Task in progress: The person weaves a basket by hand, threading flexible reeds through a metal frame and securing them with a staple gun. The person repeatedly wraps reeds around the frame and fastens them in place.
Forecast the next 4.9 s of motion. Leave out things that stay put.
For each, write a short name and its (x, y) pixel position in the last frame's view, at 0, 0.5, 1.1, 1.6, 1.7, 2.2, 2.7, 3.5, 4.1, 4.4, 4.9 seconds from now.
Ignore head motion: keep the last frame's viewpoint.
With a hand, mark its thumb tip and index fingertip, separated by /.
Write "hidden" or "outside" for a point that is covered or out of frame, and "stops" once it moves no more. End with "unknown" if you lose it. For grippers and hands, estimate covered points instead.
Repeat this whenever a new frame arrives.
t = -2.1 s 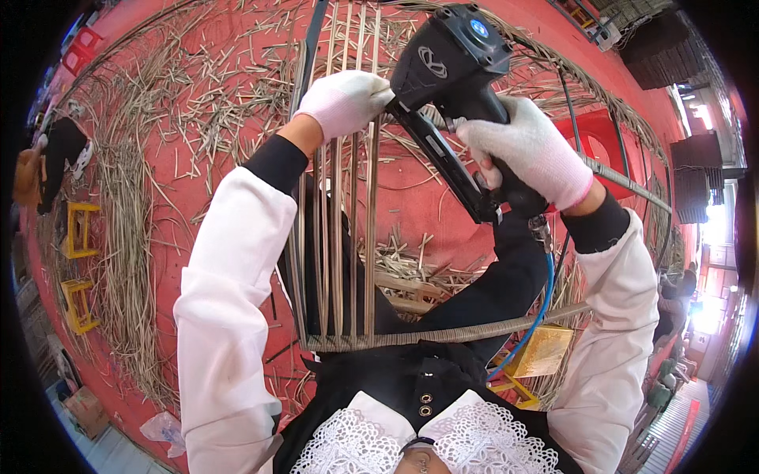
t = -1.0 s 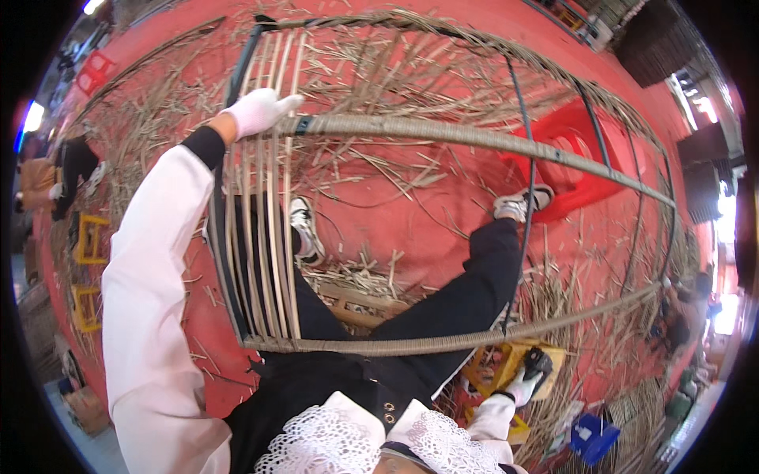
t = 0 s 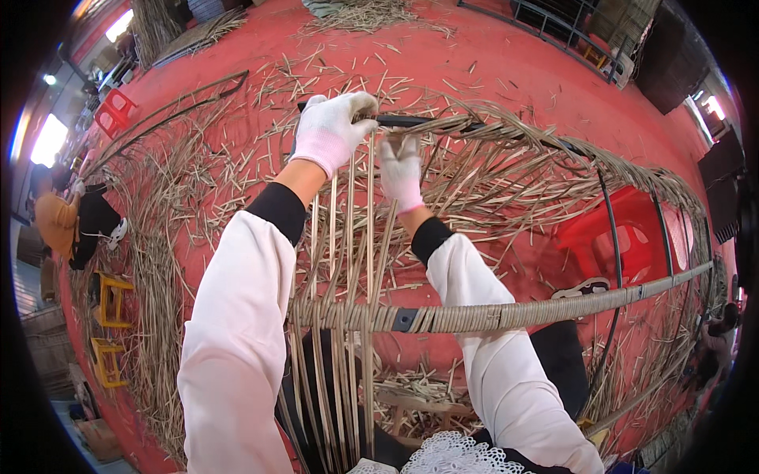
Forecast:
tan flexible reed strip: (403, 134) (397, 167) (389, 138) (386, 125) (404, 144) (393, 141) (386, 119) (383, 219) (381, 382) (376, 400) (383, 402)
left hand: (371, 125)/(368, 112) (376, 122)/(376, 111) (372, 128)/(372, 122) (378, 130)/(379, 122) (380, 131)/(383, 118) (377, 133)/(384, 123) (375, 128)/(379, 107) (373, 124)/(367, 110) outside outside outside
right hand: (382, 146)/(388, 137) (385, 184)/(387, 183) (387, 159)/(385, 145) (398, 102)/(405, 100) (392, 169)/(391, 166) (375, 144)/(368, 136) (388, 103)/(391, 99) (380, 263)/(382, 251) (388, 446)/(388, 444) (387, 464)/(385, 457) (385, 464)/(393, 457)

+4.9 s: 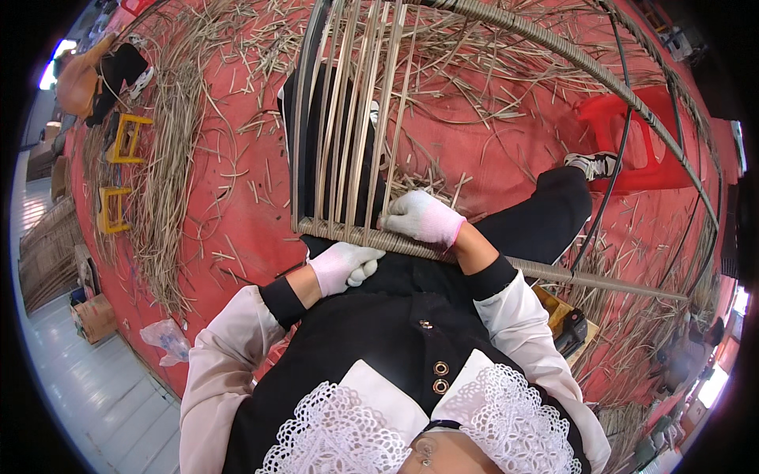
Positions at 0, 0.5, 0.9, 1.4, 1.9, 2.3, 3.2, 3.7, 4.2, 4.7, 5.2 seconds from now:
black pneumatic staple gun: (573, 331) (573, 331) (573, 331) hidden hidden hidden (581, 331) (661, 264) outside (621, 78) (577, 334)
tan flexible reed strip: (397, 136) (396, 169) (438, 208) (416, 101) (412, 99) (409, 118) (380, 111) (400, 128) (420, 119) (400, 113) (400, 113)
left hand: (380, 251)/(370, 267) (385, 197)/(388, 219) outside outside (427, 9)/(420, 5) (429, 8)/(427, 21) outside outside (415, 5)/(409, 9) outside outside/(389, 3)
right hand: (382, 224)/(392, 226) (382, 240)/(379, 243) (410, 154)/(405, 160) outside (427, 16)/(436, 22) (415, 39)/(411, 15) (559, 330)/(572, 338) (627, 311)/(623, 313) outside/(492, 15) (631, 189)/(629, 192) (564, 338)/(577, 345)

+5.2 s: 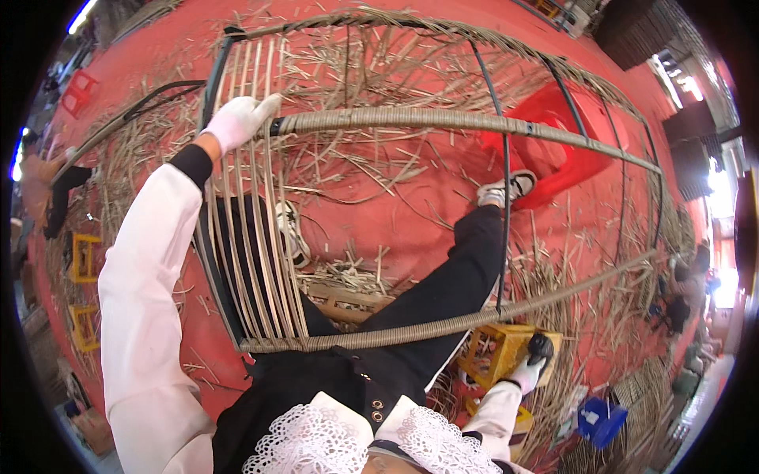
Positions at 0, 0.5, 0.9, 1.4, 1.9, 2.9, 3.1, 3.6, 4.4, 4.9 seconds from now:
tan flexible reed strip: hidden hidden (290, 64) (291, 44) (322, 20) (293, 33) (297, 29) (302, 53) (301, 235) (304, 232)
left hand: (279, 101)/(256, 124) (286, 42)/(278, 22) (293, 28)/(289, 18) (288, 29)/(288, 27) (293, 33)/(295, 26) (290, 25)/(293, 25) (291, 28)/(292, 28) (296, 35)/(297, 31) (303, 347)/(314, 344) (329, 335)/(338, 339)
right hand: (530, 358)/(547, 358) (466, 245)/(469, 226) (297, 87)/(296, 80) (286, 44)/(287, 50) (300, 34)/(302, 34) (292, 36)/(293, 43) (297, 12)/(303, 18) (300, 64)/(301, 66) (313, 304)/(319, 307) (318, 315)/(322, 314)

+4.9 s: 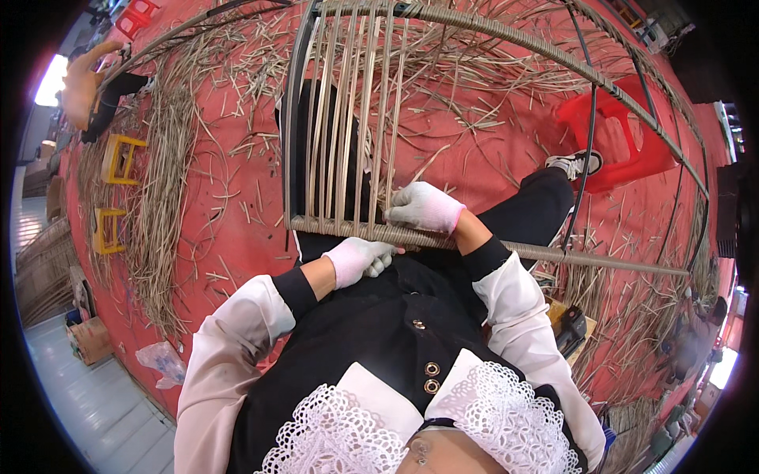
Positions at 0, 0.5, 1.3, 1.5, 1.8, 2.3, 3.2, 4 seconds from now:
black pneumatic staple gun: (572, 329) (572, 329) (572, 329) (572, 329) (572, 329) (572, 329) (581, 338) outside
tan flexible reed strip: (395, 130) (393, 139) (411, 121) (412, 127) (408, 126) (404, 134) (383, 134) (420, 140)
left hand: (392, 246)/(400, 254) (393, 245)/(398, 260) (380, 11)/(381, 10) (395, 20)/(387, 0) (417, 39)/(414, 24) (411, 36)/(422, 22) (410, 17)/(410, 17) (423, 23)/(423, 26)
right hand: (390, 217)/(392, 220) (387, 213)/(392, 215) (409, 26)/(415, 26) (408, 18)/(417, 22) (414, 16)/(420, 24) (411, 59)/(414, 62) (573, 342)/(573, 342) (465, 13)/(486, 29)

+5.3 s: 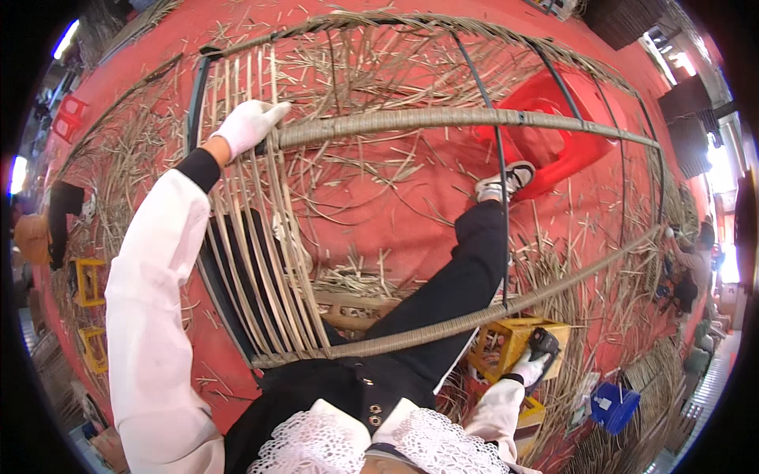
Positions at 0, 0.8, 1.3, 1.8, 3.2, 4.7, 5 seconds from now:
tan flexible reed strip: hidden (299, 59) (293, 38) (301, 53) (299, 52) (319, 247) (321, 279)
left hand: (286, 105)/(271, 123) (280, 40)/(282, 29) (273, 48)/(282, 27) (283, 41)/(287, 32) (294, 41)/(302, 39) (347, 346)/(354, 348) (319, 336)/(331, 341)
right hand: (535, 351)/(556, 352) (292, 72)/(293, 64) (283, 41)/(283, 45) (288, 57)/(288, 52) (291, 51)/(289, 46) (337, 326)/(348, 325) (344, 319)/(339, 318)

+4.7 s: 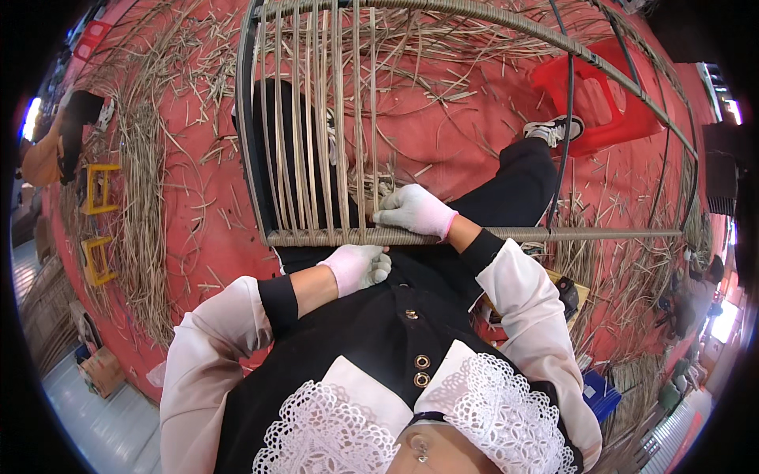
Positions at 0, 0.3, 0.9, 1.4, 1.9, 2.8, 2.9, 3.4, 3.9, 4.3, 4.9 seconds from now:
black pneumatic staple gun: (566, 296) (566, 296) (566, 296) (566, 296) (566, 296) (594, 303) (625, 262) outside (618, 166) (569, 296) hidden
tan flexible reed strip: (374, 130) (379, 159) (390, 117) (385, 124) (378, 132) (365, 135) (372, 140) (395, 131) (389, 129) (375, 126) (375, 126)
left hand: (381, 246)/(387, 250) (366, 215)/(378, 223) outside/(345, 4) (380, 15)/outside (380, 18)/(382, 1) outside outside (388, 3)/(382, 8) outside/(383, 7) outside outside
right hand: (377, 218)/(388, 221) (392, 206)/(385, 206) (383, 4)/(388, 1) outside (374, 31)/(379, 35) (585, 308)/(583, 308) (618, 280)/(612, 282) outside/(457, 9) (618, 200)/(617, 212) (557, 302)/(572, 308) (428, 49)/(424, 35)

